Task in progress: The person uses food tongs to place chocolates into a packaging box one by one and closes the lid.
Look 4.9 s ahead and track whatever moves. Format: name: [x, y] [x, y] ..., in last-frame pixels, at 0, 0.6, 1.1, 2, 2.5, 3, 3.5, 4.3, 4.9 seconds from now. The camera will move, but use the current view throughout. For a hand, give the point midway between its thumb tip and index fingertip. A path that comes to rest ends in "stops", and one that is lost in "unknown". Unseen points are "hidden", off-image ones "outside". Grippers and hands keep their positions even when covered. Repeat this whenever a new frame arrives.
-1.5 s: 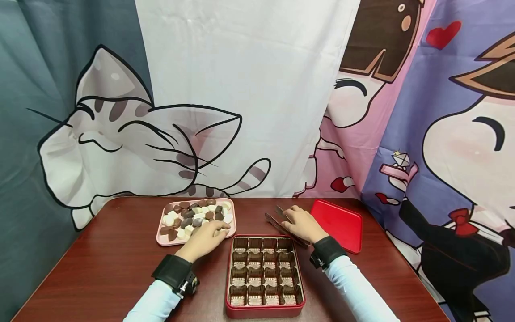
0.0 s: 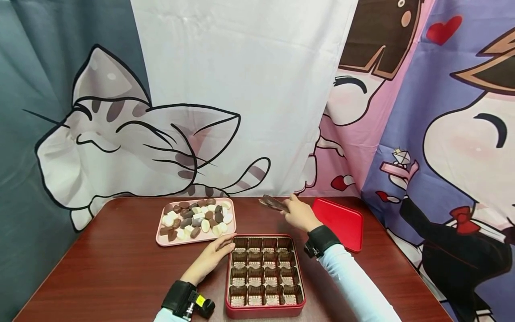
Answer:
metal food tongs: [278, 206] [235, 209] [222, 218] [216, 226] [218, 223] [232, 210] [258, 219] [252, 241] [249, 222]
white oval chocolate: [205, 225] [205, 225] [205, 225] [205, 225] [206, 224] [217, 212] [240, 221] [231, 249] [231, 249]
left hand: [228, 240] [228, 242] [227, 241] [227, 240] [227, 241] [227, 242] [226, 242] [218, 243] [218, 243]
right hand: [275, 210] [235, 212] [223, 225] [215, 231] [220, 227] [233, 212] [258, 223] [254, 243] [248, 225]

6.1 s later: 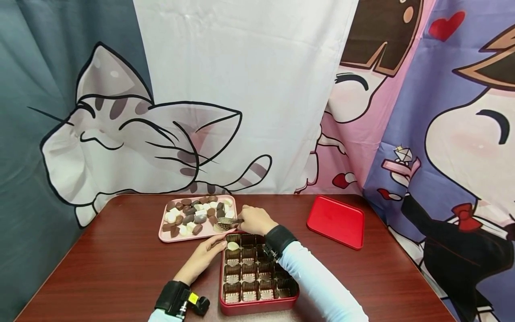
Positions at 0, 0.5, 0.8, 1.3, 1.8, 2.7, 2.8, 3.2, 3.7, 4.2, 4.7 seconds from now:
metal food tongs: [235, 222] [238, 219] [244, 214] [257, 215] [268, 232] [258, 222] [253, 219] [242, 217] [233, 220] [227, 219] [226, 220]
white oval chocolate: [219, 228] [221, 224] [225, 220] [238, 220] [250, 240] [247, 245] stops
right hand: [232, 226] [236, 222] [243, 218] [257, 220] [271, 233] [259, 225] [255, 222] [242, 222] [233, 224] [226, 223] [223, 226]

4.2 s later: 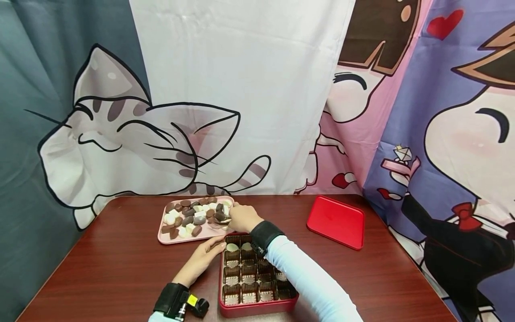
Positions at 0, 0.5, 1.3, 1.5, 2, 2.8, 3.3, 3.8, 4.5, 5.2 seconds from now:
metal food tongs: [226, 220] [225, 221] [235, 213] [240, 211] [261, 216] [282, 234] [277, 230] [260, 217] [242, 214] [240, 216]
brown rectangular chocolate: [212, 221] [213, 220] [221, 215] [226, 213] [246, 216] [262, 239] [263, 245] stops
right hand: [225, 224] [223, 227] [235, 217] [241, 216] [262, 219] [284, 237] [278, 233] [260, 220] [242, 218] [239, 219]

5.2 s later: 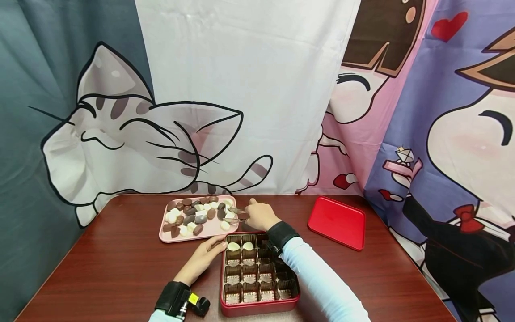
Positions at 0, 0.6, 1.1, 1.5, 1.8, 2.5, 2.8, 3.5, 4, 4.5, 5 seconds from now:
metal food tongs: [241, 216] [244, 214] [259, 211] [275, 215] [287, 223] [294, 232] [286, 224] [251, 220] [235, 213] stops
white rounded chocolate: [230, 215] [232, 212] [246, 210] [261, 214] [272, 223] [277, 245] stops
right hand: [240, 218] [243, 217] [258, 214] [276, 219] [288, 226] [296, 236] [286, 226] [250, 223] [235, 221] [231, 223] [237, 222]

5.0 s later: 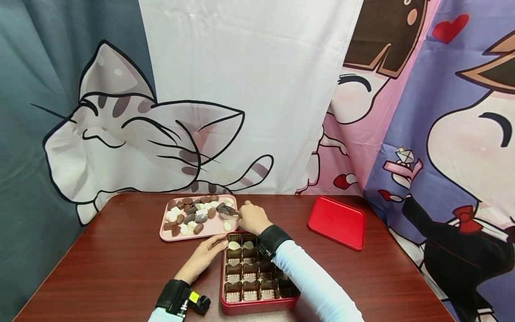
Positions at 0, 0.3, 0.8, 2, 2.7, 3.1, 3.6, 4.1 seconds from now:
metal food tongs: [233, 212] [239, 210] [248, 215] [256, 253] [250, 240] [237, 222] [225, 221] [216, 224]
dark oval chocolate: [223, 211] [227, 207] [235, 211] [236, 256] [233, 261] stops
right hand: [237, 221] [238, 217] [247, 222] [258, 255] [251, 241] [237, 225] [223, 223] [217, 225]

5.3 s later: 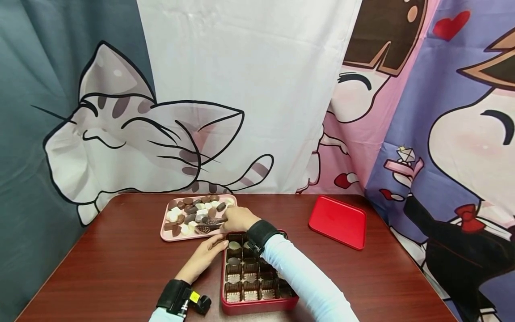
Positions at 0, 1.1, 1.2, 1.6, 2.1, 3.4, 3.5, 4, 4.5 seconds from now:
metal food tongs: [216, 224] [228, 214] [235, 213] [259, 217] [271, 237] [246, 213] [243, 213] [237, 220] [236, 223]
brown oval chocolate: [200, 228] [213, 217] [219, 216] [242, 217] [252, 238] [249, 260] stops
right hand: [216, 227] [230, 216] [236, 214] [260, 218] [273, 238] [247, 219] [244, 220] [238, 222] [238, 225]

